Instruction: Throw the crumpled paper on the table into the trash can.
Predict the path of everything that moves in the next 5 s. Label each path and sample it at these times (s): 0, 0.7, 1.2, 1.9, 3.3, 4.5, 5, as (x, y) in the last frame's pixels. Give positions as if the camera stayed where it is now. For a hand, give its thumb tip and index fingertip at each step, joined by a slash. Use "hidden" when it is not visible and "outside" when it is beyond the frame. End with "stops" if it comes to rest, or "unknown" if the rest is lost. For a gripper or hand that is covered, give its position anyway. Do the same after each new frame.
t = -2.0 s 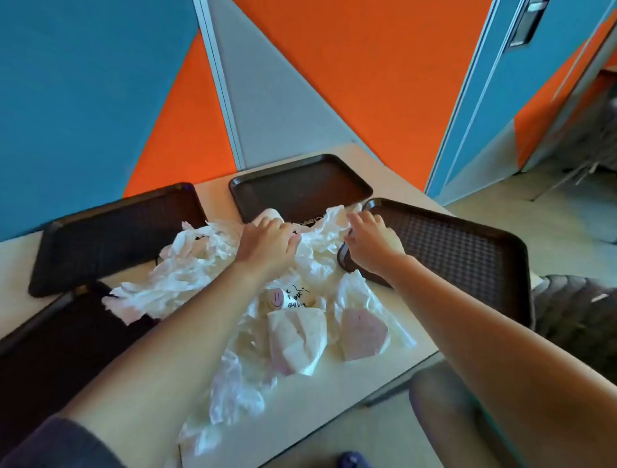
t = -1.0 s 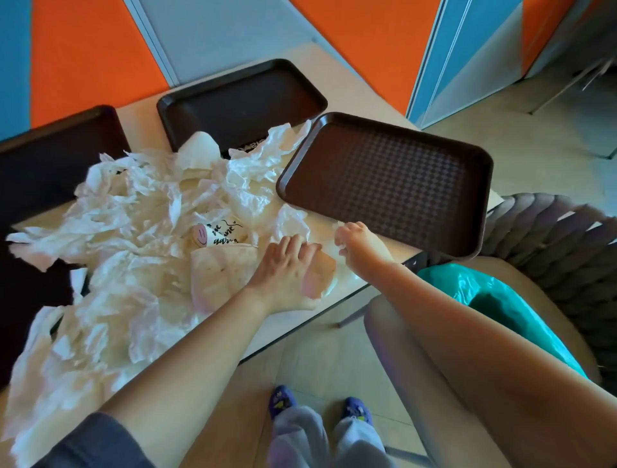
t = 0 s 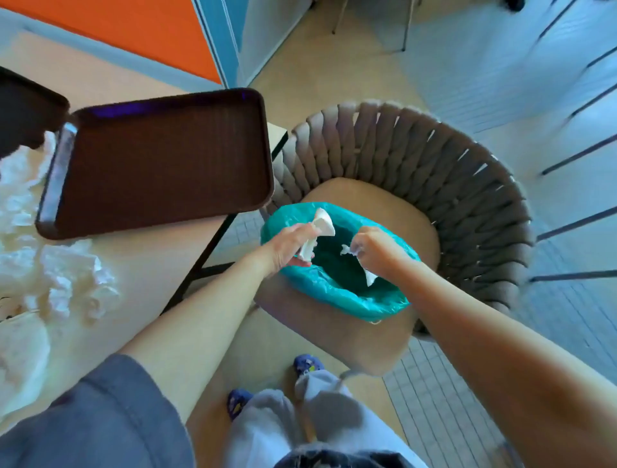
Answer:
flattened pinkish paper cup: (317, 230) (345, 276) hidden hidden hidden hidden hidden
crumpled white tissue: (77, 275) (77, 275) (77, 275) (95, 277) (249, 244) (337, 241) (332, 259)
left hand: (322, 232)/(323, 237) (292, 249)/(297, 241) (102, 286)/(114, 270) (72, 313)/(78, 306) (249, 241)/(246, 231) (317, 250)/(327, 250) (309, 254)/(313, 246)
right hand: (368, 255)/(354, 255) (334, 246)/(323, 241) (168, 256)/(171, 243) (123, 296)/(129, 289) (286, 246)/(276, 223) (380, 279)/(374, 278) (347, 264)/(344, 261)

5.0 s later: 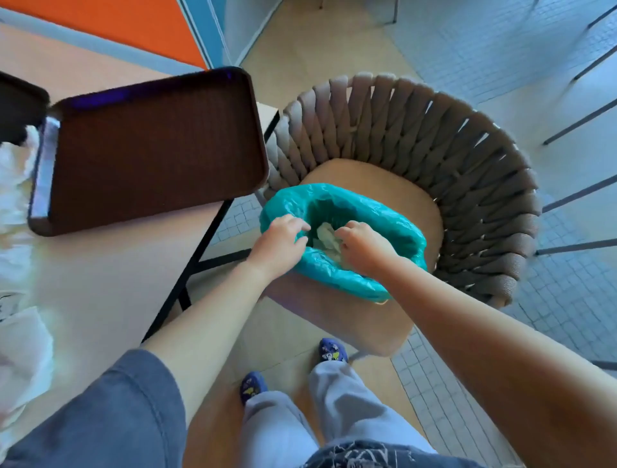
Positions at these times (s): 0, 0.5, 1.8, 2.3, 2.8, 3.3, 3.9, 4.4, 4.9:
crushed paper cup with black lettering: (8, 305) (8, 305) (8, 305) (71, 234) (273, 213) (321, 225) (328, 243) hidden hidden
flattened white paper cup: (21, 357) (21, 357) (16, 343) (131, 243) (321, 243) (342, 249) hidden hidden hidden
left hand: (303, 235)/(307, 227) (114, 295)/(113, 281) outside (57, 285)/(65, 253) (263, 241)/(271, 218) (311, 242)/(315, 223) (293, 235)/(289, 224) (139, 263)/(134, 252) outside
right hand: (344, 242)/(340, 239) (164, 271)/(158, 256) (43, 374)/(64, 355) (152, 280)/(164, 264) (340, 260)/(346, 250) (367, 264)/(363, 259) (341, 236)/(338, 231) (170, 234)/(161, 226) (24, 288)/outside

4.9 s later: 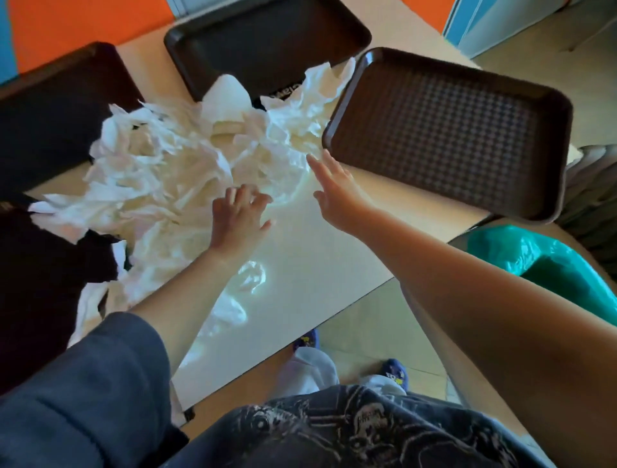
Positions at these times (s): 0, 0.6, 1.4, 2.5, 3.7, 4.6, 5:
crumpled white tissue: (281, 176) (308, 186) (451, 179) (526, 308) hidden hidden hidden
ragged white tissue: hidden hidden (281, 186) (281, 186) (281, 186) (306, 215) (302, 219)
left hand: (269, 227)/(266, 206) (276, 209)/(276, 206) (432, 173)/(435, 175) (535, 298)/(534, 305) (478, 258)/(487, 241) (302, 238)/(299, 241) (289, 235)/(299, 218)
right hand: (321, 193)/(311, 152) (337, 187)/(337, 183) (492, 196)/(490, 186) (609, 349)/(594, 333) (548, 252)/(533, 241) (321, 173)/(298, 148) (310, 170)/(295, 158)

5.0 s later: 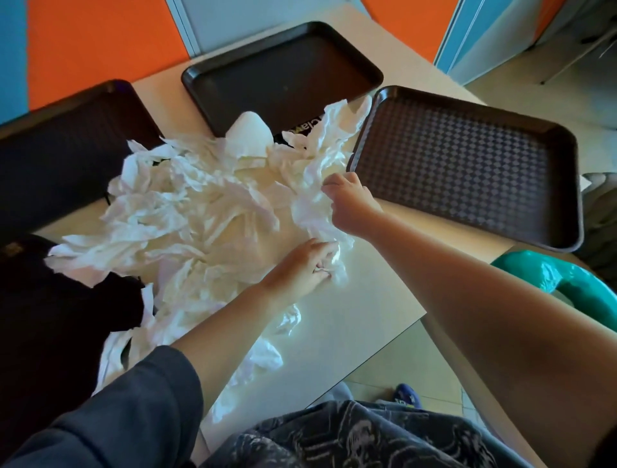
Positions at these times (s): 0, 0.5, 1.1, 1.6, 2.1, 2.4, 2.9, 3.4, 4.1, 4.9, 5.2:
ragged white tissue: (334, 253) (343, 258) (405, 241) (574, 304) outside outside (600, 345) hidden hidden hidden hidden
small white tissue piece: (313, 203) (326, 202) (438, 175) (604, 275) outside outside hidden hidden hidden hidden hidden
small white tissue wad: hidden hidden (361, 206) (361, 206) (361, 206) (361, 206) (361, 206) (361, 206) (338, 212) (479, 227) (564, 278)
left hand: (324, 270)/(333, 252) (321, 266)/(332, 267) (385, 255)/(392, 249) (552, 300)/(573, 291) outside (589, 328)/(596, 329) (573, 301)/(576, 293) (421, 238)/(427, 224) (341, 216)/(335, 211) (479, 246)/(486, 241) (575, 285)/(574, 282)
right hand: (343, 204)/(325, 192) (344, 204)/(328, 199) (453, 181)/(435, 166) outside/(594, 276) outside outside (615, 313)/(597, 295) (473, 234)/(455, 219) (366, 230)/(366, 222) (522, 251)/(525, 240) (608, 298)/(613, 297)

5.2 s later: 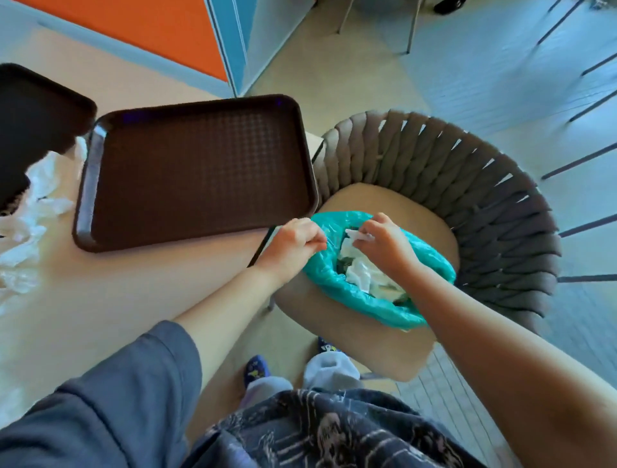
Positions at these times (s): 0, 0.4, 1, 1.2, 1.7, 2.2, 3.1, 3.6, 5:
small white tissue wad: (318, 241) (380, 248) hidden hidden hidden hidden hidden hidden hidden
long crumpled white tissue: (40, 198) (40, 198) (40, 198) (40, 198) (40, 198) (40, 198) (48, 179) (44, 201) (387, 267)
left hand: (320, 248)/(318, 246) (381, 252)/(378, 246) (358, 279)/(355, 283) (361, 269)/(372, 270) (300, 228)/(308, 222) (110, 264)/(118, 234) (42, 214)/(53, 189) (45, 209)/(51, 191) (366, 251)/(382, 244)
right hand: (354, 242)/(361, 238) (388, 282)/(388, 283) (375, 291)/(377, 280) (388, 281)/(382, 278) (326, 230)/(325, 222) (155, 223)/(148, 198) (60, 205)/(61, 188) (74, 179)/(57, 179) (406, 251)/(398, 247)

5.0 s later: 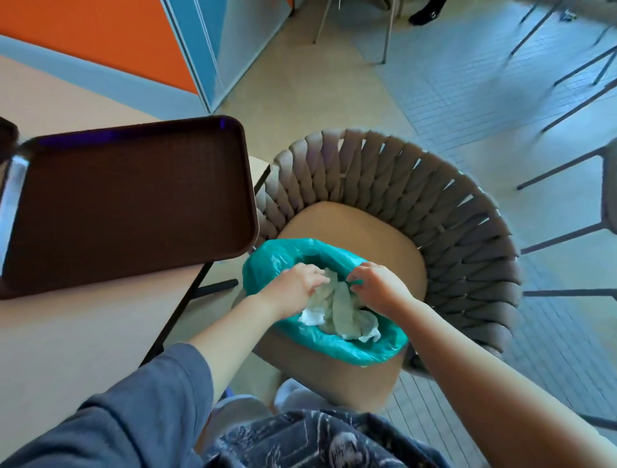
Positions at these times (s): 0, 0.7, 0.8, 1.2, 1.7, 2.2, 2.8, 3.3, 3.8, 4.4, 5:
twisted white tissue: outside outside outside outside outside outside (149, 250) (318, 273) (309, 300) hidden hidden
left hand: (310, 285)/(329, 275) (134, 289)/(152, 268) (86, 302)/(105, 277) outside outside outside (109, 282)/(112, 280) (282, 276)/(291, 274) (277, 284)/(286, 273) (16, 359)/(29, 340) outside
right hand: (353, 283)/(347, 277) (171, 245)/(171, 234) (123, 254)/(123, 238) outside outside outside (180, 254)/(169, 233) (344, 283)/(337, 280) (328, 285)/(314, 275) (86, 311)/(81, 301) outside

